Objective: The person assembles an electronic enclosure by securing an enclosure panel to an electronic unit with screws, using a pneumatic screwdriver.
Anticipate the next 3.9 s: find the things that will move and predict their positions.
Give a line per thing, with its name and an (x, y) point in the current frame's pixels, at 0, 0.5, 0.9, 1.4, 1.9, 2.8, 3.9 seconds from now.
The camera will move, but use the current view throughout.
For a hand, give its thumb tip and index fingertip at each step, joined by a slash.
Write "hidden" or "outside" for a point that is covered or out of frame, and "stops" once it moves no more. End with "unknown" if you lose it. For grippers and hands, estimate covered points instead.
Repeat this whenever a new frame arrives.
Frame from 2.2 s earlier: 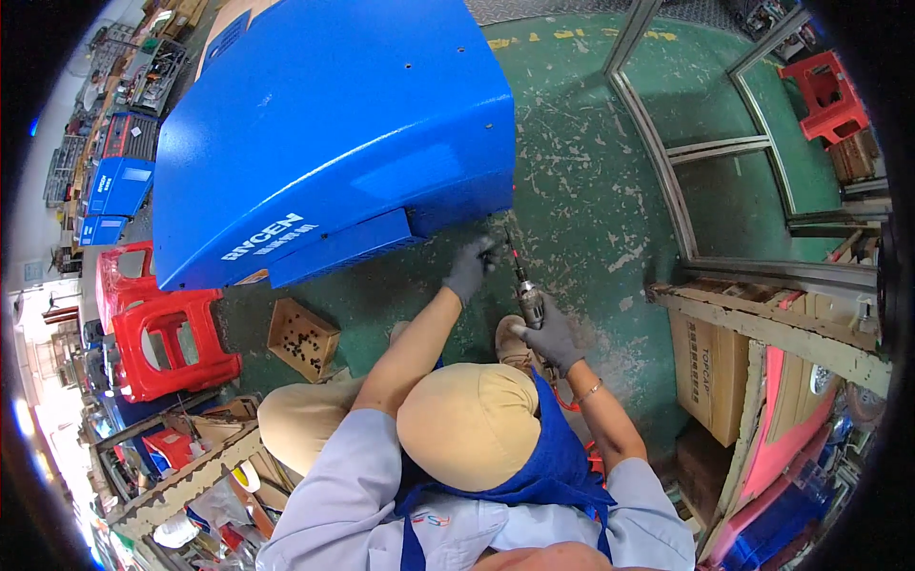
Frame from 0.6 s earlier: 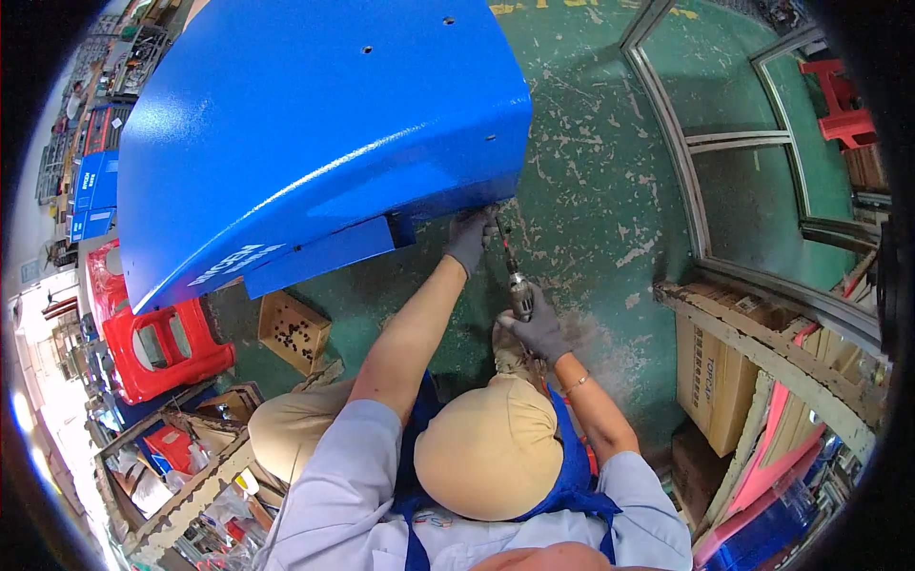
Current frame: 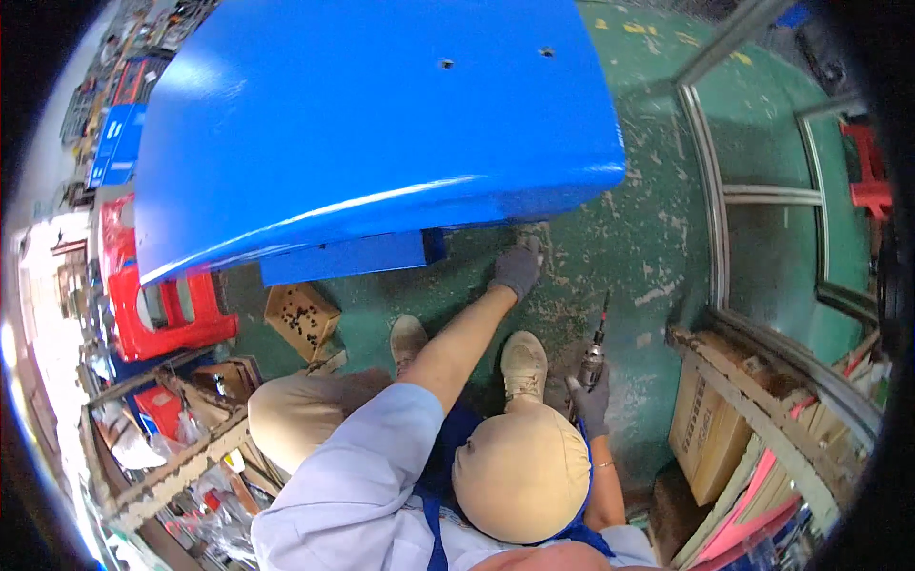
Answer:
silver pneumatic screwdriver: (592, 367) (602, 349) (633, 388) (496, 511) (440, 368) (453, 382) (424, 403)
left hand: (543, 255)/(535, 239) (375, 315)/(374, 315) (285, 293)/(282, 280) (247, 251)/(226, 242) (259, 268)/(227, 263) (270, 255)/(233, 246) (335, 266)/(365, 253)
right hand: (567, 382)/(595, 360) (577, 371)/(600, 347) (613, 401)/(636, 374) (484, 536)/(489, 486) (412, 387)/(444, 345) (446, 380)/(441, 347) (406, 425)/(418, 387)

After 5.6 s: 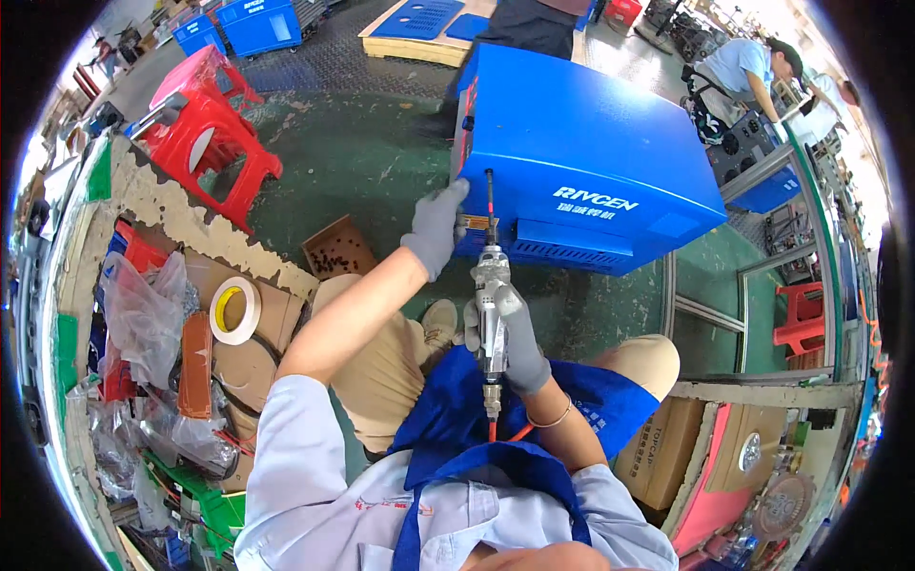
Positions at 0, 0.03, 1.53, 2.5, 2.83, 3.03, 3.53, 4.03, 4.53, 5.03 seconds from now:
silver pneumatic screwdriver: (492, 300) (493, 300) (452, 298) (453, 313) (489, 317) (478, 317) (458, 316) (443, 315) (442, 320) (437, 315)
handful of small black screws: hidden hidden hidden hidden (434, 194) (435, 152) hidden hidden hidden hidden
left hand: (462, 179)/(467, 199) (470, 177)/(478, 198) (464, 189)/(449, 186) (450, 202)/(445, 212) (437, 176)/(445, 181) (431, 142)/(442, 141) (430, 243)/(419, 239) (444, 254)/(439, 256) (455, 254)/(447, 257) (446, 245)/(443, 246)
right hand: (508, 286)/(476, 280) (508, 288)/(476, 281) (433, 309)/(451, 289) (437, 323)/(447, 304) (473, 320)/(479, 309) (458, 325)/(474, 311) (449, 335)/(472, 314) (425, 333)/(447, 309) (427, 333)/(442, 313) (421, 327)/(440, 307)

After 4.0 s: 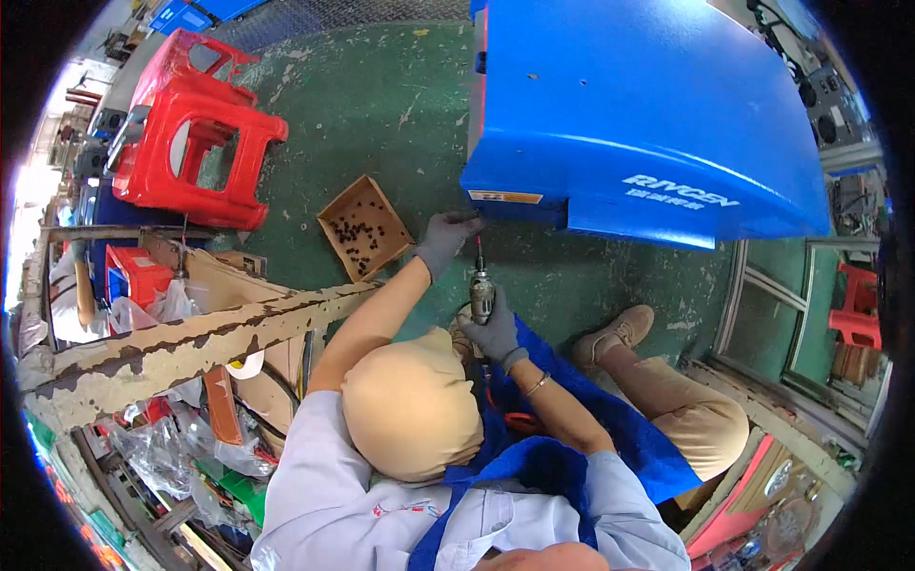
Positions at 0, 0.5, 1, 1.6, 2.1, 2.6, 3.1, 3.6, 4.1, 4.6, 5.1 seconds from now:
silver pneumatic screwdriver: (482, 297) (482, 303) (475, 295) (478, 294) (475, 293) (480, 297) (506, 303) (506, 300) (499, 299) (510, 302) (497, 300)
handful of small black screws: hidden hidden hidden (456, 207) (463, 225) (469, 242) (475, 257) hidden hidden hidden hidden
left hand: (482, 222)/(476, 222) (494, 224)/(485, 225) (484, 211)/(480, 210) (470, 206)/(468, 199) (472, 205)/(470, 197) (481, 209)/(482, 214) (475, 241)/(484, 240) (513, 234)/(511, 230) (510, 232)/(508, 232) (516, 229)/(514, 223) (508, 225)/(508, 225)
right hand: (461, 321)/(487, 288) (463, 321)/(482, 292) (457, 312)/(479, 285) (461, 312)/(483, 287) (456, 312)/(475, 285) (461, 316)/(481, 291) (486, 319)/(510, 296) (488, 314)/(510, 291) (483, 315)/(507, 290) (486, 311)/(517, 287) (477, 308)/(506, 285)

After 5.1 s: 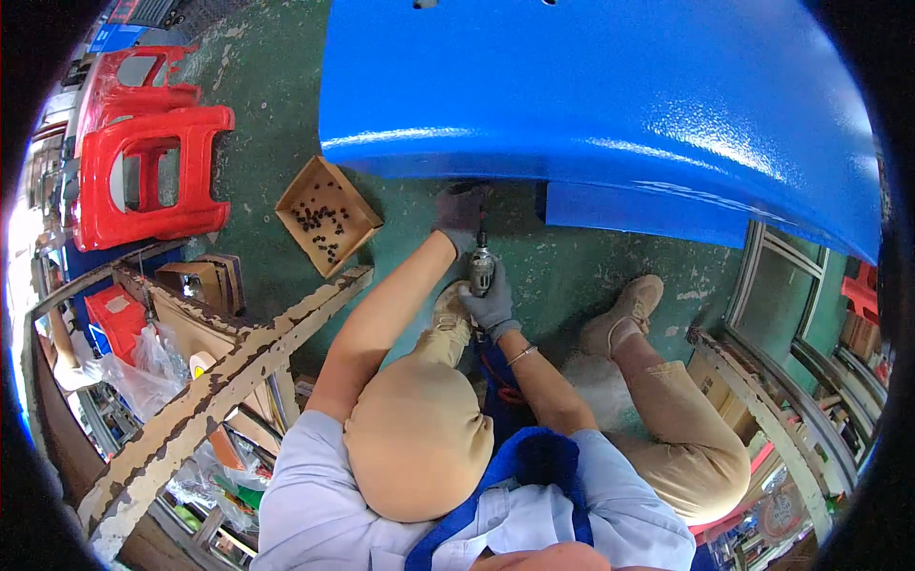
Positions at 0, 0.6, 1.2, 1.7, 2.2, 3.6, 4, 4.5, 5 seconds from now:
silver pneumatic screwdriver: (482, 273) (546, 287) (602, 295) (609, 289) (609, 284) (571, 344) stops
handful of small black screws: hidden (475, 213) hidden hidden hidden (465, 243) hidden hidden hidden
left hand: (485, 189)/(485, 187) (480, 193)/(483, 200) (580, 204)/(573, 211) (586, 206)/(578, 211) (593, 198)/(579, 189) (459, 226)/(471, 227) (336, 224)/(331, 222) (371, 175)/(362, 156) (412, 171)/(407, 179)
right hand: (459, 288)/(491, 256) (509, 289)/(542, 261) (549, 295)/(579, 269) (553, 293)/(582, 264) (552, 288)/(583, 262) (713, 214)/(682, 177) (706, 201)/(674, 174) (701, 198)/(670, 169) (702, 208)/(667, 180)

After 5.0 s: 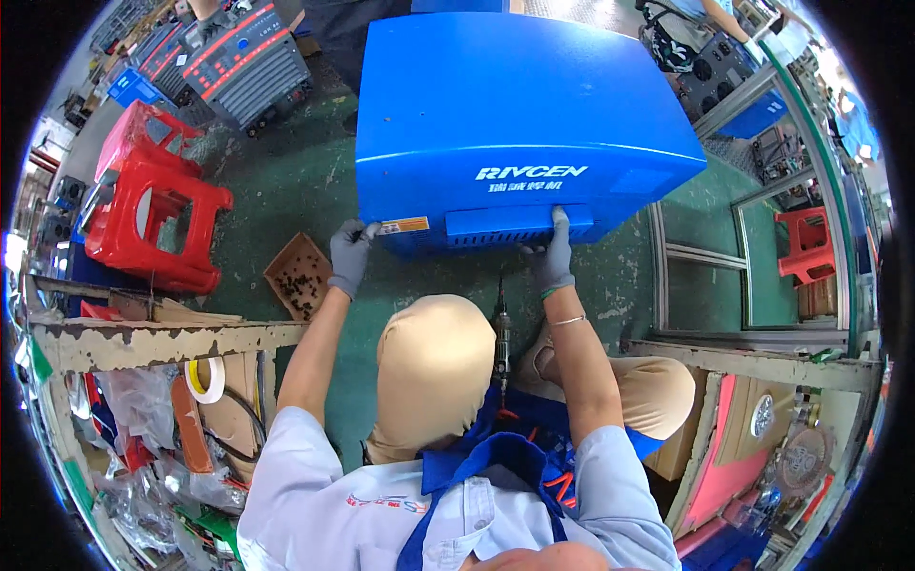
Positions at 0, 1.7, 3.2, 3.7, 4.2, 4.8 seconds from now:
blue metal enclosure cover: (522, 107) (522, 107) (514, 107) (517, 95) (563, 74) (600, 41)
left hand: (376, 225)/(372, 231) (336, 190)/(334, 195) (364, 115)/(377, 130) (388, 108)/(392, 117) (348, 91)/(368, 77) (276, 82)/(315, 64)
right hand: (565, 212)/(547, 212) (593, 196)/(589, 193) (688, 173)/(677, 166) (696, 147)/(686, 138) (700, 135)/(689, 131) (758, 156)/(744, 138)

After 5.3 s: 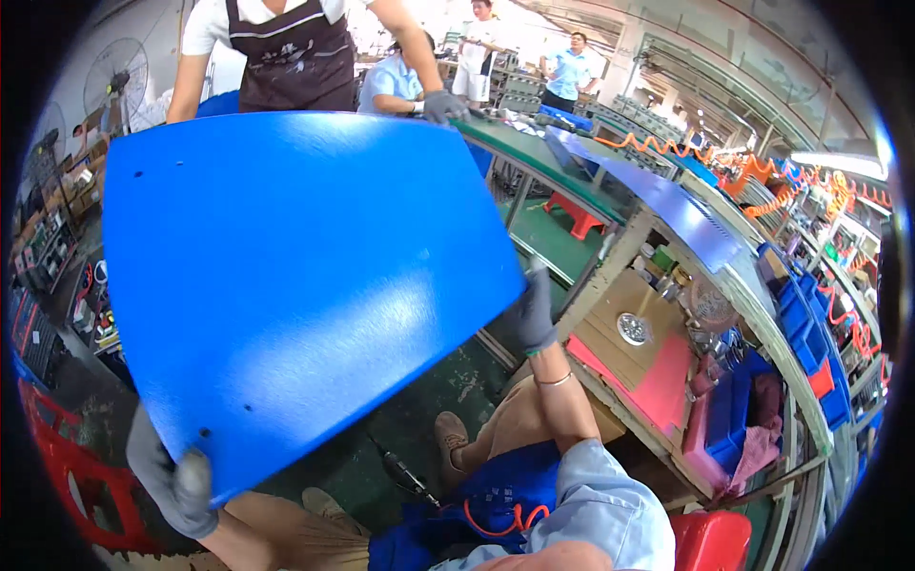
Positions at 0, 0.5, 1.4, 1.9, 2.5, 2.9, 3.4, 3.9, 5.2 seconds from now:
blue metal enclosure cover: (307, 285) (493, 297) (449, 376) (463, 375) (472, 371) (483, 363) (469, 367) (460, 358) (433, 347)
left hand: (187, 464)/(178, 384) (452, 520)/(464, 458) (443, 460)/(440, 433) (452, 419)/(457, 395) (451, 387)/(459, 370) (454, 381)/(457, 367) (455, 369)/(453, 362) (453, 370)/(451, 361) (470, 382)/(471, 374)
right hand: (535, 262)/(503, 255) (486, 330)/(453, 325) (536, 270)/(511, 255) (514, 315)/(493, 301) (462, 403)/(444, 394) (493, 380)/(481, 372) (559, 129)/(560, 130) (483, 336)/(464, 287) (379, 480)/(386, 474)

